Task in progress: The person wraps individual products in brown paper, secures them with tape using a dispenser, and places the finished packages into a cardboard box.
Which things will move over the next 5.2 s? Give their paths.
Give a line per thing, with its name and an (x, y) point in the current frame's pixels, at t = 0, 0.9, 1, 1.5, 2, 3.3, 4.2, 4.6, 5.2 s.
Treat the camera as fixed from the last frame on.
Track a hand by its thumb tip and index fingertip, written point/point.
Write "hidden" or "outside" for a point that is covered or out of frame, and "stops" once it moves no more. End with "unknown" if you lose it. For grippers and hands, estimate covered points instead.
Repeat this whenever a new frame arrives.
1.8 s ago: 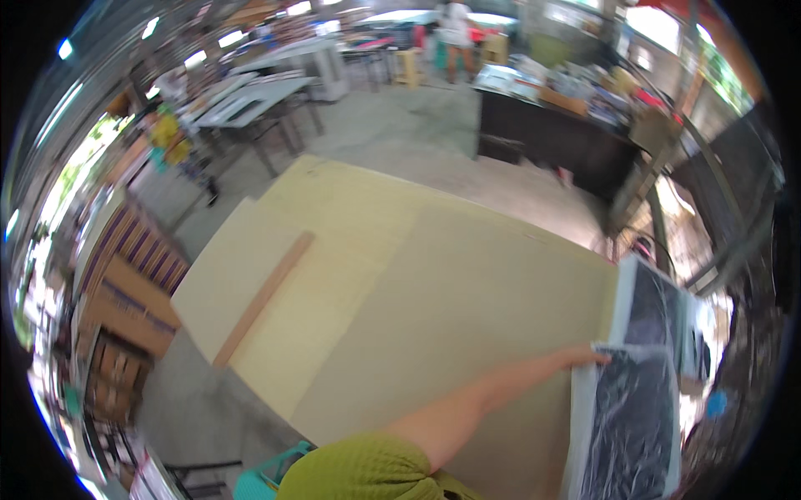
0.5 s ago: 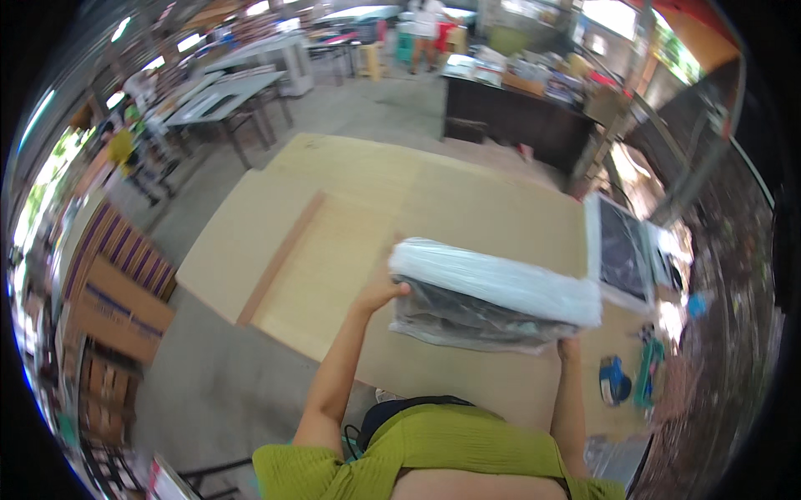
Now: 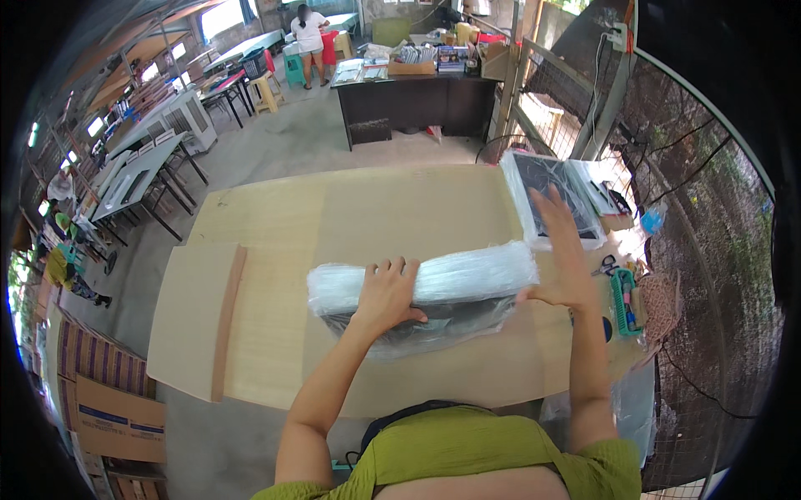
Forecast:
black product in clear plastic with white foam edges: (423, 297) (419, 298) (419, 298) (425, 299) (428, 285) (402, 285) (416, 280) (428, 282) (406, 279)
left hand: (421, 316)/(413, 266) (423, 322)/(415, 276) (424, 327)/(412, 275) (310, 310)/(338, 284) (367, 321)/(343, 300) (322, 281)/(319, 286) (350, 298)/(356, 310) (352, 306)/(355, 314) (353, 315)/(355, 318)
right hand: (510, 300)/(536, 205) (530, 276)/(531, 265) (520, 279)/(522, 271) (521, 279)/(523, 275) (508, 288)/(512, 283) (501, 284)/(500, 287) (481, 286)/(488, 284) (502, 294)/(498, 301) (494, 290)/(498, 295)

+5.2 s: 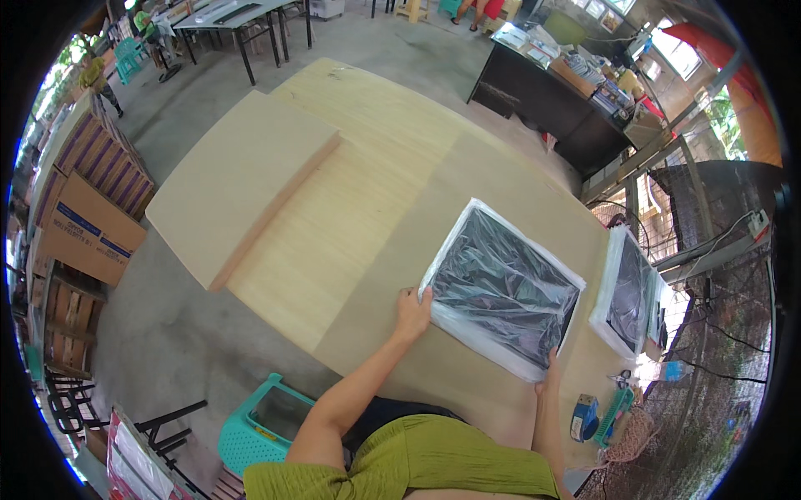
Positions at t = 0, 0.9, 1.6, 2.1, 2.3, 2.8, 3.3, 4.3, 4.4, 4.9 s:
black product in clear plastic with white foam edges: (503, 289) (489, 284) (504, 296) (504, 296) (504, 296) (504, 296) (504, 296) (504, 296) (504, 296) (495, 329)
brown wrapping paper sheet: (482, 285) (482, 285) (482, 285) (482, 285) (482, 285) (482, 285) (477, 298) (500, 298) (501, 300) (488, 333)
left hand: (430, 289)/(423, 288) (417, 291)/(420, 282) (395, 396)/(419, 386) (394, 388)/(423, 373) (398, 380)/(427, 370) (399, 378)/(424, 373) (403, 390)/(409, 384) (411, 374)/(427, 367) (406, 373)/(424, 368) (383, 408)/(402, 406)
right hand: (556, 347)/(548, 348) (533, 330)/(531, 323) (550, 330)/(558, 320) (559, 349)/(562, 341) (558, 360)/(559, 348) (469, 416)/(465, 390) (452, 432)/(465, 404) (505, 414)/(497, 399) (503, 420)/(494, 405) (489, 455)/(484, 448)

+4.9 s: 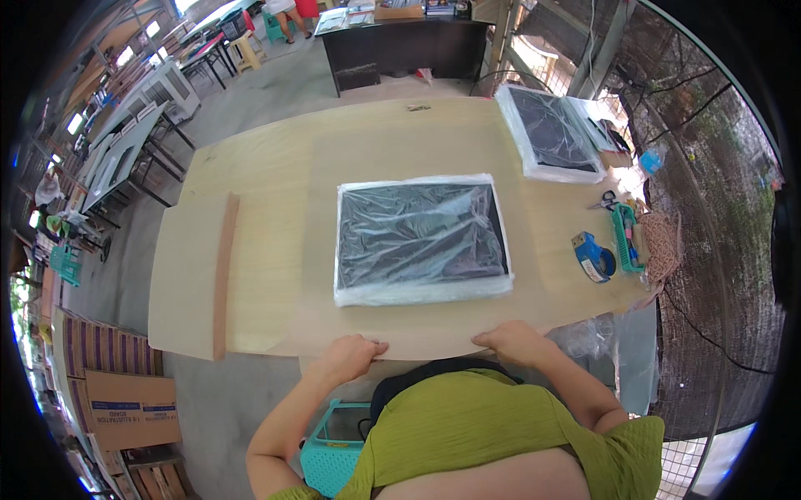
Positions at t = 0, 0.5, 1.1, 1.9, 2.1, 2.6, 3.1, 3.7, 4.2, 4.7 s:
black product in clear plastic with white foam edges: (421, 239) (413, 221) (413, 221) (413, 221) (413, 221) (413, 221) hidden hidden hidden hidden
brown wrapping paper sheet: (421, 246) (414, 243) (410, 241) (413, 238) (413, 237) (398, 231) (414, 244) (421, 247) (424, 250) (419, 254)
left hand: (364, 354)/(382, 344) (412, 263)/(406, 227) (436, 286)/(428, 258) (440, 289)/(431, 263) (439, 286)/(430, 259) (437, 287)/(428, 259) (434, 277)/(401, 260) (439, 271)/(401, 255) (441, 273)/(407, 255) (429, 278)/(407, 254)
right hand: (492, 342)/(484, 340) (460, 232)/(463, 222) (451, 216)/(454, 209) (426, 136)/(426, 124) (428, 133)/(425, 127) (447, 195)/(436, 189) (432, 257)/(418, 245) (424, 247)/(424, 246) (427, 254)/(431, 255) (432, 270)/(428, 263)

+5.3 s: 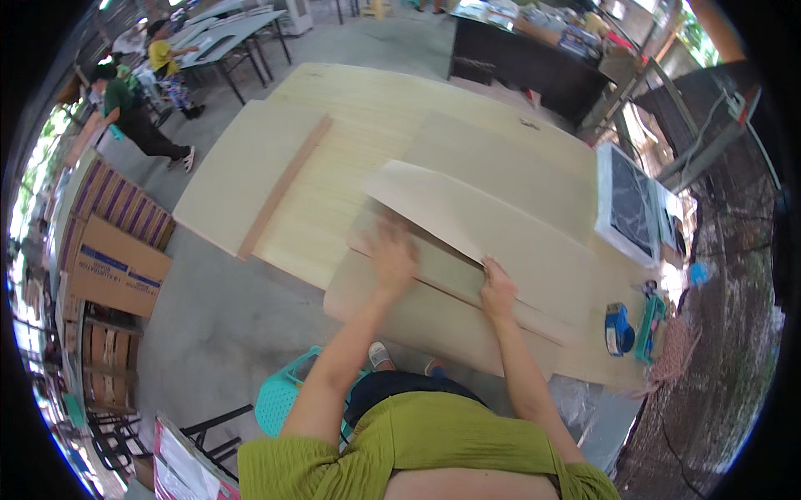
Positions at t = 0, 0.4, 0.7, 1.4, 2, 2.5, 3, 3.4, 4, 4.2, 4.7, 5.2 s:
left hand: (413, 247)/(400, 221) (496, 288)/(465, 248) (492, 288)/(462, 247) (485, 279)/(462, 251) (443, 240)/(419, 211) (429, 245)/(409, 213) (490, 295)/(464, 260) (493, 287)/(469, 255) (432, 270)/(412, 243) (429, 278)/(420, 240) (430, 287)/(438, 256) (428, 287)/(438, 257)
right hand: (488, 273)/(486, 259) (502, 252)/(502, 250) (497, 249)/(500, 249) (489, 263)/(488, 260) (490, 274)/(488, 263) (491, 277)/(490, 265) (496, 257)/(497, 259) (494, 259)/(495, 260) (472, 297)/(481, 270) (468, 305)/(479, 273) (450, 295)/(467, 252) (598, 318)/(602, 313)

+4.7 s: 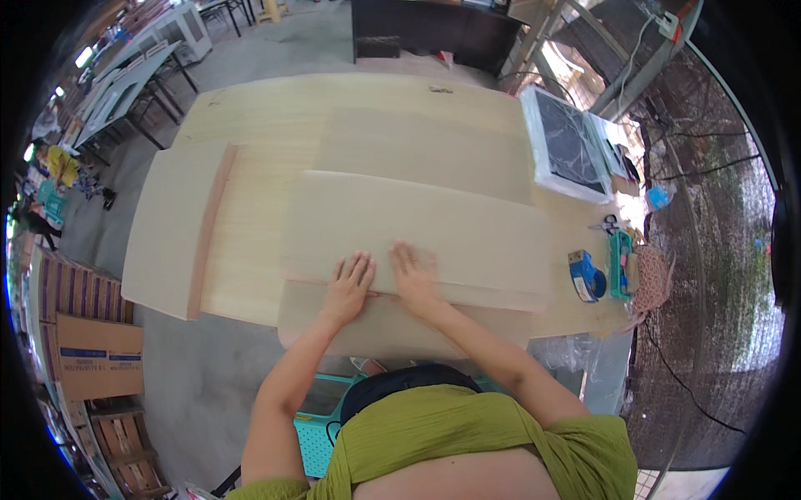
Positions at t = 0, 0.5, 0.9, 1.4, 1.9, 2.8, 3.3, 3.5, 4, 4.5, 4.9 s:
left hand: (374, 293)/(372, 261) (372, 294)/(371, 263) (367, 297)/(369, 265) (366, 302)/(368, 272) (372, 295)/(373, 263) (433, 312)/(403, 276) (441, 282)/(406, 252) (441, 279)/(405, 250) (441, 282)/(411, 251) (335, 262)/(311, 243) (359, 290)/(353, 260)
right hand: (397, 296)/(399, 248) (558, 276)/(562, 270) (439, 208)/(452, 189) (368, 203)/(384, 185) (489, 244)/(496, 223) (433, 258)/(429, 251) (432, 249)/(434, 250) (433, 236)/(436, 237) (429, 253)/(431, 251) (417, 294)/(416, 262) (417, 297)/(414, 265)

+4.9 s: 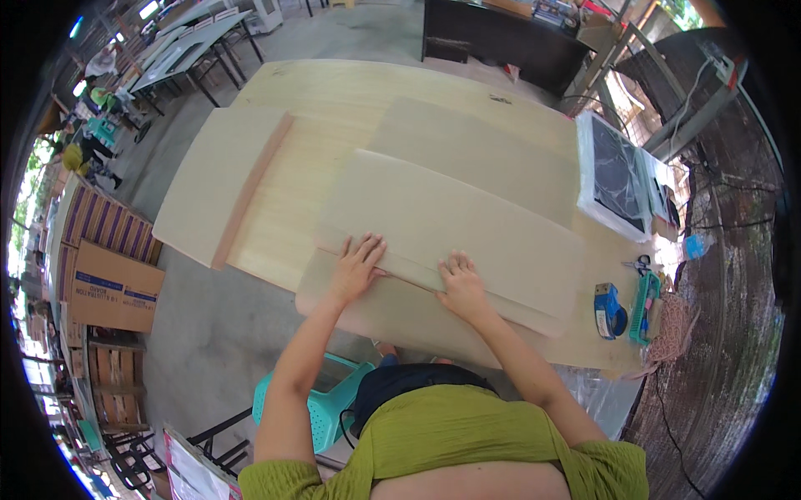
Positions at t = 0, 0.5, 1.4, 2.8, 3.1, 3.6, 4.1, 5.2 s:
brown wrapping paper sheet: (451, 235) (465, 244) (427, 238) (432, 244) (432, 243) (434, 240) (436, 245) (444, 235)
blue tape dispenser: (609, 311) (608, 307) (404, 249) (539, 306) (530, 305) (531, 284) (417, 246) (603, 325)
left hand: (384, 274)/(385, 242) (383, 271)/(380, 242) (386, 271)/(370, 230) (382, 268)/(395, 245) (384, 270)/(395, 244) (384, 270)/(394, 245) (385, 273)/(352, 222) (503, 302)/(522, 267)
right hand: (438, 293)/(442, 261) (597, 316)/(620, 295) (420, 272)/(396, 236) (541, 317)/(537, 309) (540, 318)/(534, 310) (541, 306)/(533, 266) (426, 269)/(425, 233) (577, 336)/(601, 325)

